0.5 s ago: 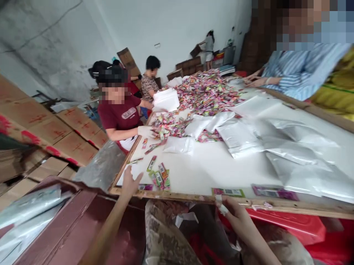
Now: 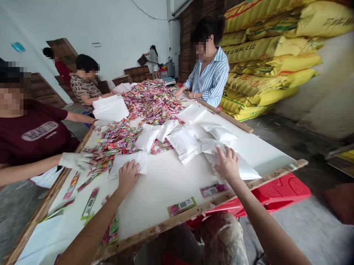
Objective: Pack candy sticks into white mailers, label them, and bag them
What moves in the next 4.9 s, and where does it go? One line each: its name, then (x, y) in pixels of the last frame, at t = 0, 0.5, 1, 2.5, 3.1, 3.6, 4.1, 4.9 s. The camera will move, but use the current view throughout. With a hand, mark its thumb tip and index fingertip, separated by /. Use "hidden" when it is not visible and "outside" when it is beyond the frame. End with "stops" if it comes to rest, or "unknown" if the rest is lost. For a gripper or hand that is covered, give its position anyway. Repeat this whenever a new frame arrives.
filled white mailer: (128, 163) (137, 186) (137, 197) stops
filled white mailer: (217, 151) (176, 184) (175, 190) stops
filled white mailer: (242, 169) (242, 169) (215, 181) (224, 187) stops
filled white mailer: (220, 132) (220, 132) (220, 132) (246, 161) (253, 165) stops
filled white mailer: (147, 138) (147, 138) (150, 134) (166, 129) (155, 156) (159, 159) stops
filled white mailer: (167, 129) (167, 129) (167, 129) (186, 131) (172, 128) (176, 136) stops
left hand: (137, 172)/(139, 165) (132, 207)/(144, 200) (158, 148)/(152, 138) (179, 138)/(181, 138) (164, 129)/(163, 128) (170, 140)/(170, 136) (147, 166)/(146, 156) (51, 246)/(27, 249)
right hand: (218, 159)/(219, 147) (191, 199)/(185, 194) (196, 161)/(194, 160) (259, 157)/(248, 153) (212, 151)/(211, 143) (220, 153)/(217, 146) (225, 190)/(220, 180) (200, 257)/(191, 245)

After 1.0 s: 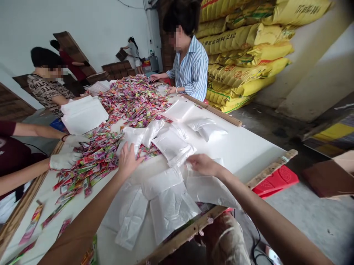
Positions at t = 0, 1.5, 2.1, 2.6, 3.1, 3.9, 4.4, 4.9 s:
filled white mailer: (210, 188) (220, 193) stops
filled white mailer: (207, 129) (241, 161) (249, 165) stops
filled white mailer: (132, 140) (151, 132) (141, 163) (147, 166) stops
filled white mailer: (153, 131) (174, 131) (158, 129) (163, 138) stops
left hand: (143, 156)/(134, 144) (167, 140)/(170, 140) (149, 132)/(147, 130) (156, 144)/(156, 139) (128, 184)/(126, 171) outside outside unknown
right hand: (187, 167)/(185, 165) (253, 154)/(241, 150) (203, 151)/(202, 141) (212, 153)/(209, 145) (222, 205)/(216, 191) outside outside outside

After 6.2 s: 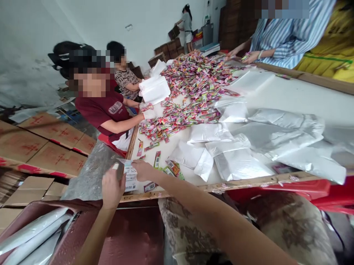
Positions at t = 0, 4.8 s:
strip of shipping labels: (128, 175) (233, 210)
left hand: (126, 174)/(122, 164) (208, 182)/(204, 177)
right hand: (137, 177)/(131, 167) (241, 220)/(227, 206)

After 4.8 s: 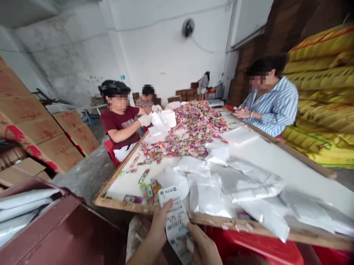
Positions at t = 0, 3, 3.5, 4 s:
strip of shipping labels: (176, 217) hidden (189, 213) (184, 209)

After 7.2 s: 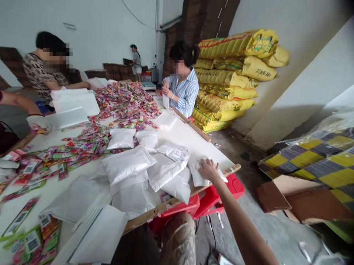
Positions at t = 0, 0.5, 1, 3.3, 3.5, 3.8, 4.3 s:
strip of shipping labels: hidden hidden outside hidden hidden (77, 251) outside
filled white mailer: (174, 153) (174, 153) (174, 153) (190, 154) (194, 156) stops

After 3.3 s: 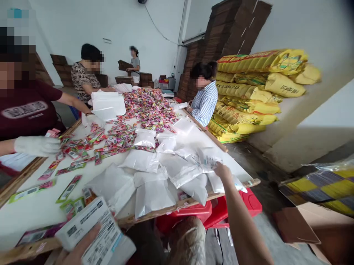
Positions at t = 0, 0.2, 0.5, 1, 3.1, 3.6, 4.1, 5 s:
strip of shipping labels: hidden hidden (128, 211) (133, 225) hidden hidden (132, 214) (126, 235)
filled white mailer: (184, 171) (184, 171) (184, 171) (184, 171) (180, 171) (204, 157) stops
right hand: (215, 164)/(217, 159) (170, 191)/(171, 174) (152, 230)/(147, 228) (143, 222)/(142, 198) (183, 170)/(190, 166) (210, 161)/(221, 157) (163, 221)/(164, 222) (150, 235)/(138, 242)

